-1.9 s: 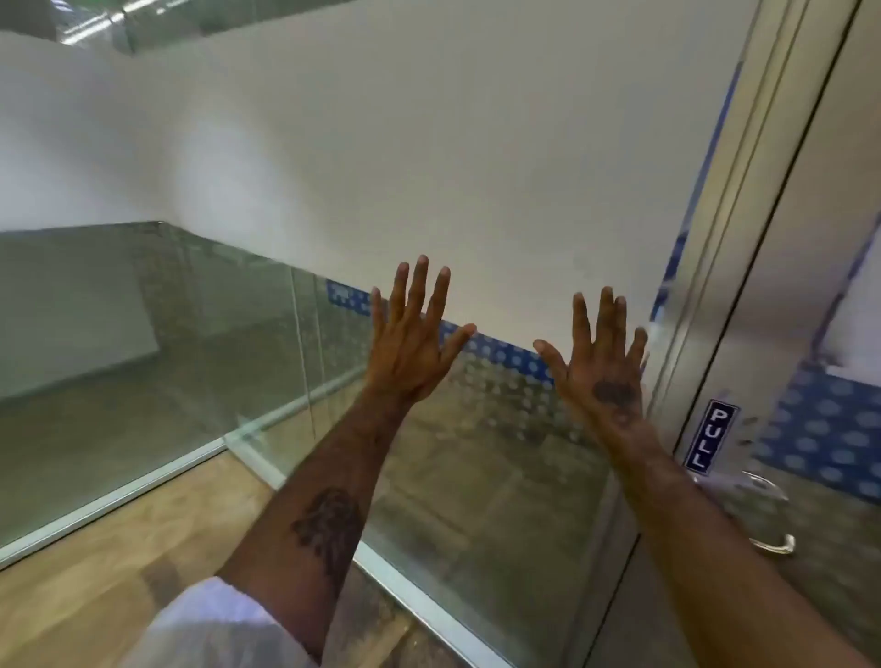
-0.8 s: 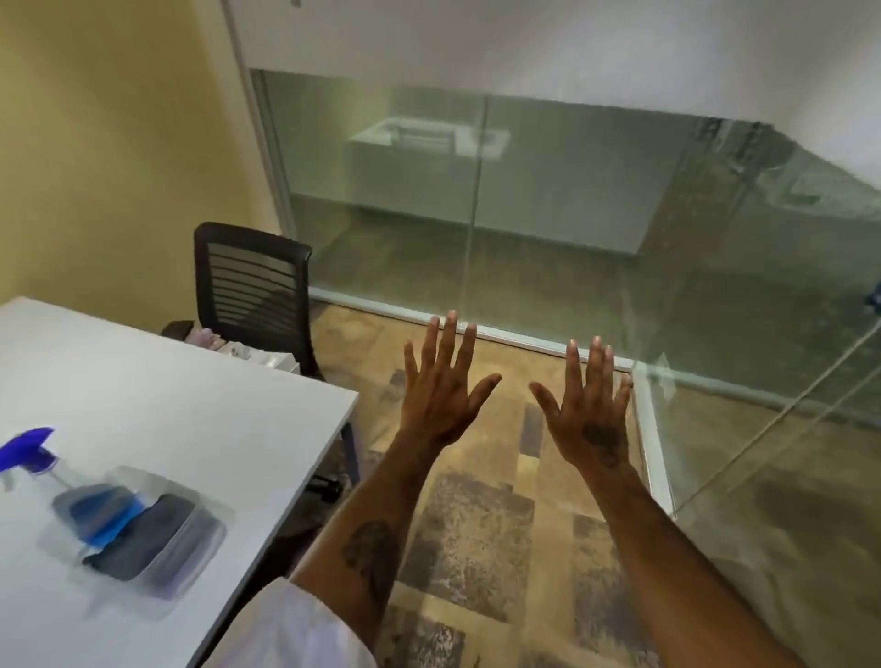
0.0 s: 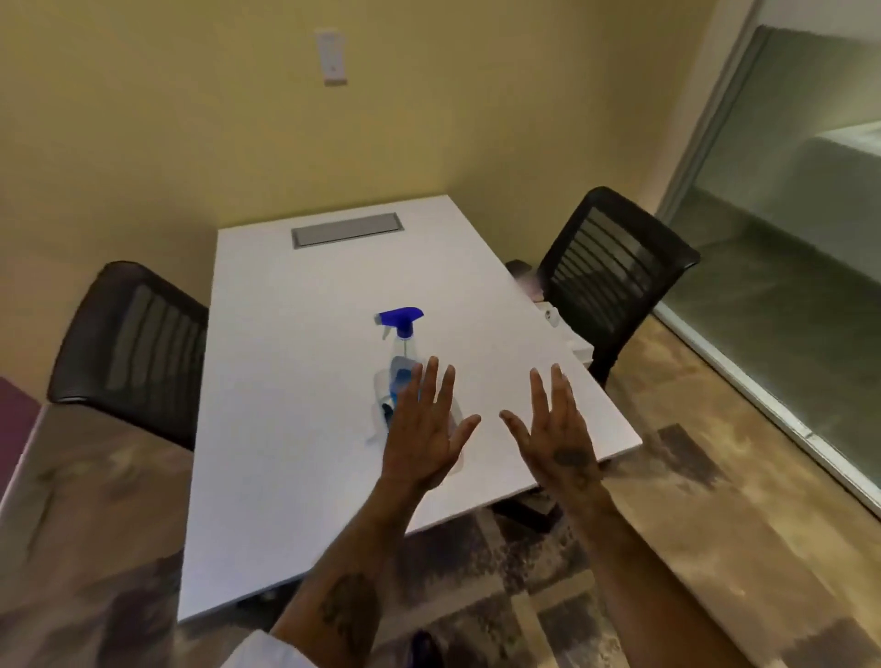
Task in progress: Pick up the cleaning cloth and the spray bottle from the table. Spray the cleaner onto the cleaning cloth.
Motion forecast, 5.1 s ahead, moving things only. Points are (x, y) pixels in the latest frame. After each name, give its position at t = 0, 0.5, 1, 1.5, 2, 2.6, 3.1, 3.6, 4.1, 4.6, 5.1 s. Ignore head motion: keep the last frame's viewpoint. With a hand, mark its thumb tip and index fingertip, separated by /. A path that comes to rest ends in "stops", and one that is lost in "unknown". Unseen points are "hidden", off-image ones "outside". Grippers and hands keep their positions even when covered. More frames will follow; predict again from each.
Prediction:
dark gray folded cleaning cloth: (422, 420) (422, 420) (419, 413) (416, 415) (418, 395) (352, 344) (334, 333) (300, 326) (263, 293) (248, 269) (241, 264)
spray bottle with blue trigger head: (402, 358) (402, 358) (402, 358) (402, 358) (402, 358) (402, 358) (402, 358) (416, 367) (416, 304) (392, 319) (384, 320)
left hand: (478, 410)/(445, 363) (421, 404)/(411, 394) (418, 408)/(403, 412) (409, 401)/(414, 405) (393, 371)/(394, 383) (328, 312)/(336, 328) (306, 316)/(308, 322) (254, 310)/(274, 312) (207, 267)/(229, 277) (187, 237)/(212, 250) (185, 224)/(208, 247)
right hand: (501, 406)/(531, 377) (424, 404)/(435, 378) (422, 404)/(427, 409) (409, 408)/(431, 409) (411, 375)/(412, 376) (364, 337)/(366, 338) (427, 339)/(444, 328) (395, 342)/(397, 333) (359, 265)/(361, 257) (318, 238)/(326, 266) (310, 243)/(336, 283)

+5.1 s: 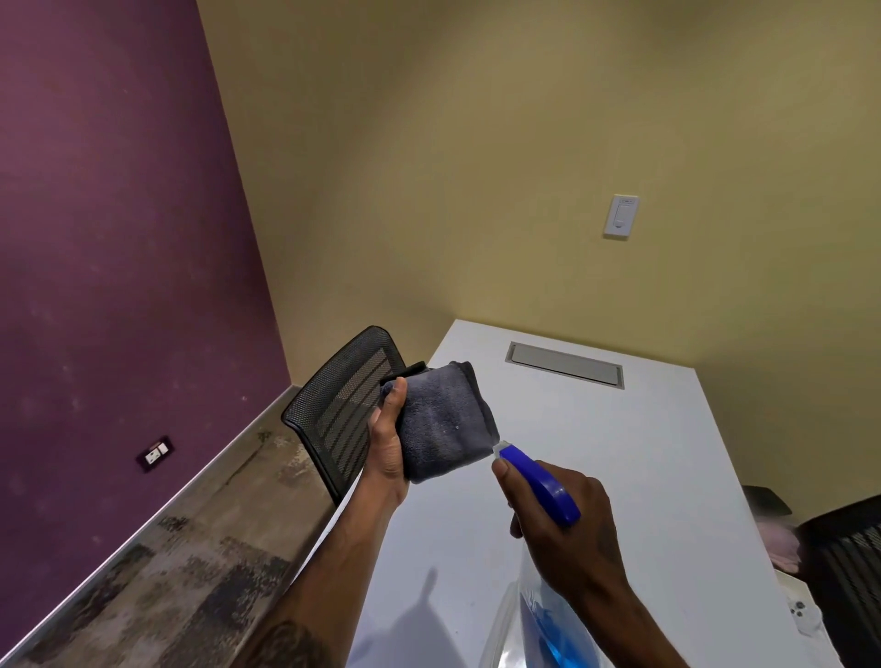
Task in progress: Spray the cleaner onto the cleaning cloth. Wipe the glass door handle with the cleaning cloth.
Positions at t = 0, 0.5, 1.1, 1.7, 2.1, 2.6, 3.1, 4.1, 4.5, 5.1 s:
dark gray folded cleaning cloth: (443, 420) (444, 420) (445, 429) (446, 467) (434, 475) (438, 474) (359, 513) hidden hidden hidden
spray bottle with blue trigger head: (551, 592) (545, 601) (571, 616) (582, 569) (567, 560) (560, 563) (560, 563) hidden hidden hidden
left hand: (416, 377)/(428, 383) (415, 374)/(426, 379) (412, 387)/(431, 389) (406, 427)/(435, 429) (397, 434)/(422, 433) (398, 434)/(423, 433) (315, 465)/(348, 466) unknown
right hand: (507, 475)/(517, 508) (494, 482)/(499, 508) (538, 498)/(530, 514) (578, 522)/(577, 508) (560, 519)/(561, 504) (579, 516)/(573, 489) (389, 471)/(376, 435) unknown

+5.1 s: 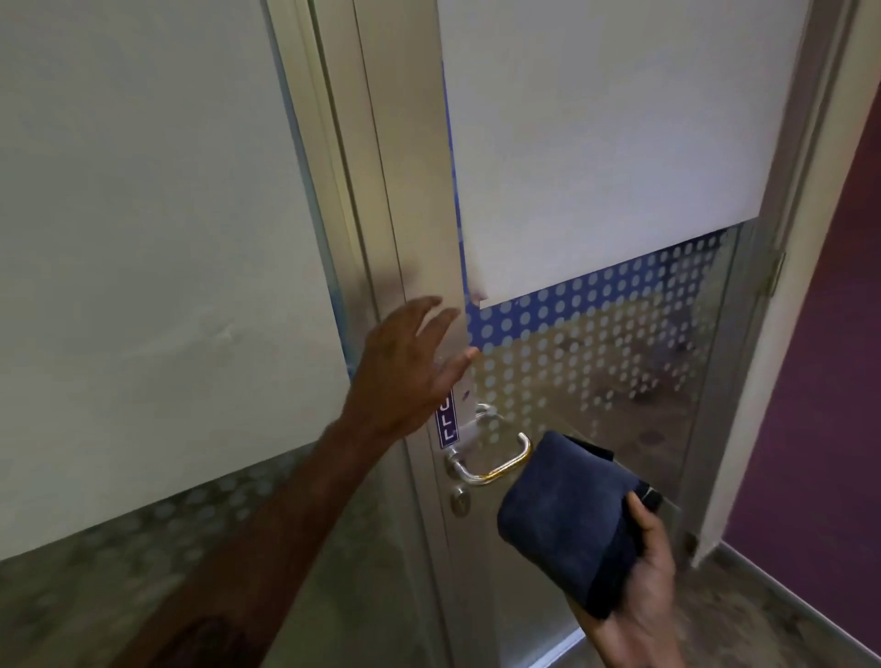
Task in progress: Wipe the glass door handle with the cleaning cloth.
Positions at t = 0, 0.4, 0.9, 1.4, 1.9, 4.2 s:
dark gray folded cleaning cloth: (573, 521) (517, 472) (442, 372) (465, 390) (448, 340) (559, 493)
left hand: (469, 348)/(448, 311) (435, 309)/(442, 254) (425, 296)/(439, 253) (425, 296)/(440, 256) (422, 292)/(435, 252) (422, 292)/(434, 251)
right hand: (616, 494)/(589, 470) (544, 446)/(518, 435) (412, 374)/(451, 344) (443, 383)/(471, 365) (439, 336)/(477, 326) (539, 474)/(568, 446)

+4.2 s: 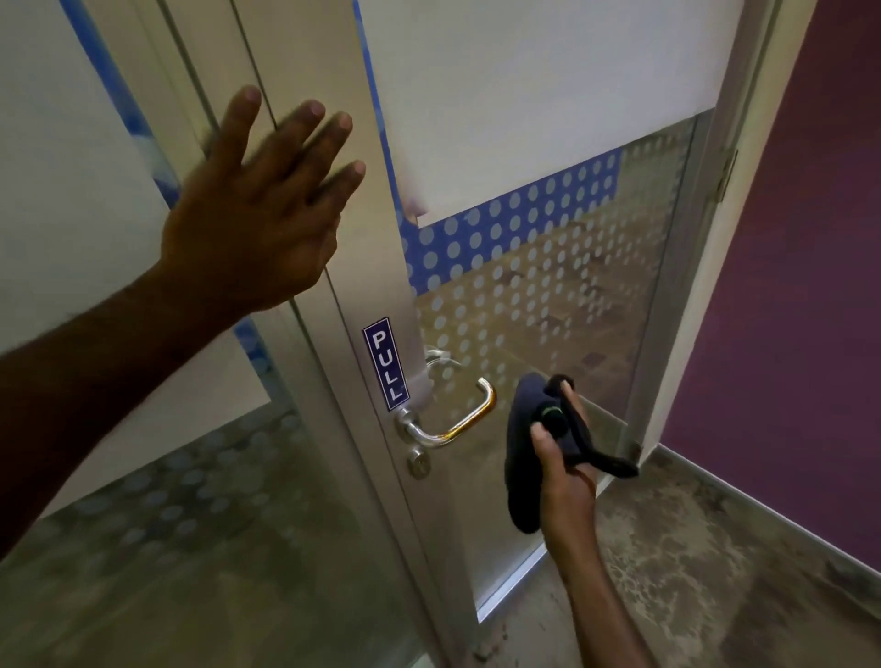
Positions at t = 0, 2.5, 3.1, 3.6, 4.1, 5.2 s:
dark gray folded cleaning cloth: (540, 448) (498, 391) (454, 401) (405, 412) (451, 412) (667, 482)
left hand: (331, 203)/(341, 138) (294, 220)/(326, 160) (324, 209)/(346, 140) (330, 204)/(350, 134) (327, 203)/(353, 133) (571, 365)/(548, 318)
right hand: (514, 429)/(544, 390) (480, 373)/(494, 356) unknown

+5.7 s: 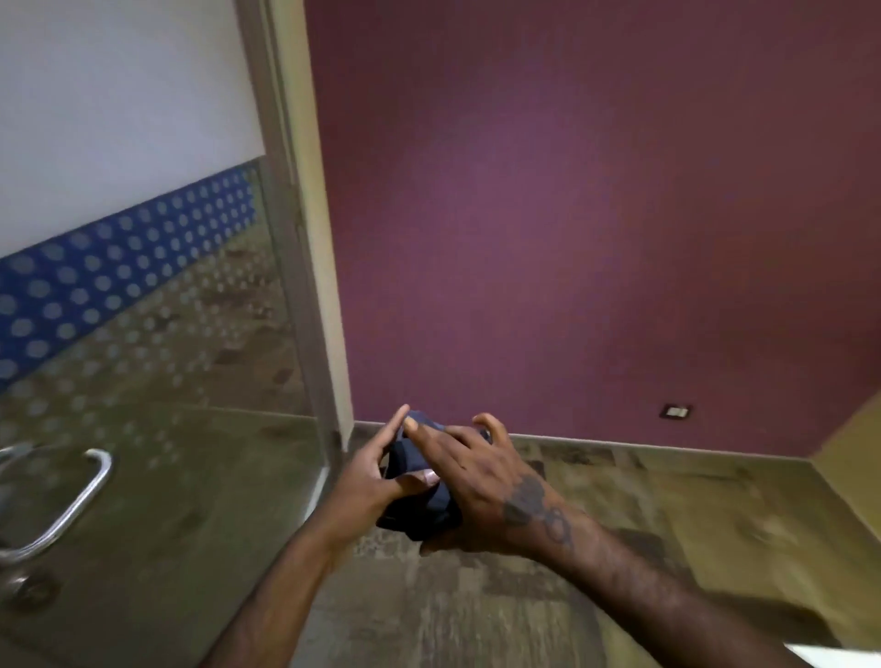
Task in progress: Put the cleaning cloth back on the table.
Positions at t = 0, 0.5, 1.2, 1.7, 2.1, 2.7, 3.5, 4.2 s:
dark gray folded cleaning cloth: (416, 489) (760, 610) outside outside outside outside outside outside
left hand: (437, 481)/(416, 407) (753, 569)/(709, 519) outside outside outside outside outside outside
right hand: (421, 555)/(411, 413) (822, 593)/(779, 576) outside outside outside outside outside outside

